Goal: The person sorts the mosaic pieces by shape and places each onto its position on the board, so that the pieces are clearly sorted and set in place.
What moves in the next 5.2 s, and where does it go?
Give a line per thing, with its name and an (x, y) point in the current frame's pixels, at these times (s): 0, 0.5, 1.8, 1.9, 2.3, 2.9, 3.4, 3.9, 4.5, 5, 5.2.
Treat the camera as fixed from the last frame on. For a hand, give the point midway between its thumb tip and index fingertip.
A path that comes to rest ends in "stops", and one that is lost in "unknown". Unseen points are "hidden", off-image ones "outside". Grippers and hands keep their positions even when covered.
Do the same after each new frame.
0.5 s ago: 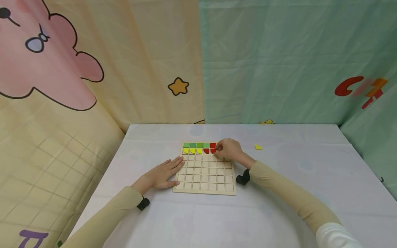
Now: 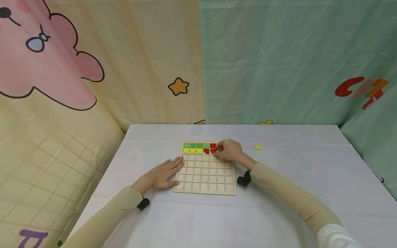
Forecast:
right hand: (214, 153) (214, 153) (229, 151) (230, 151) (242, 152) (257, 147) (258, 148) (258, 149) (259, 152) (258, 154) (256, 154)

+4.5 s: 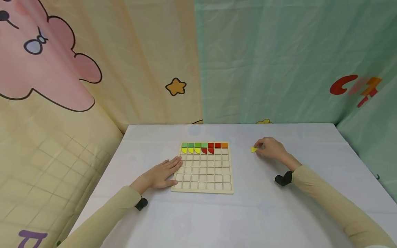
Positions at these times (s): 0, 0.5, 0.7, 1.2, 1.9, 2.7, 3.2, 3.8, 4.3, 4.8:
yellow quarter-circle mosaic piece: (254, 149) (252, 152) (251, 152) (253, 153) (254, 153) (252, 154) (245, 151) (234, 149) (227, 149) (221, 150)
right hand: (256, 150) (255, 153) (253, 152) (254, 155) (256, 156) (254, 156) (247, 153) (235, 151) (228, 151) (222, 152)

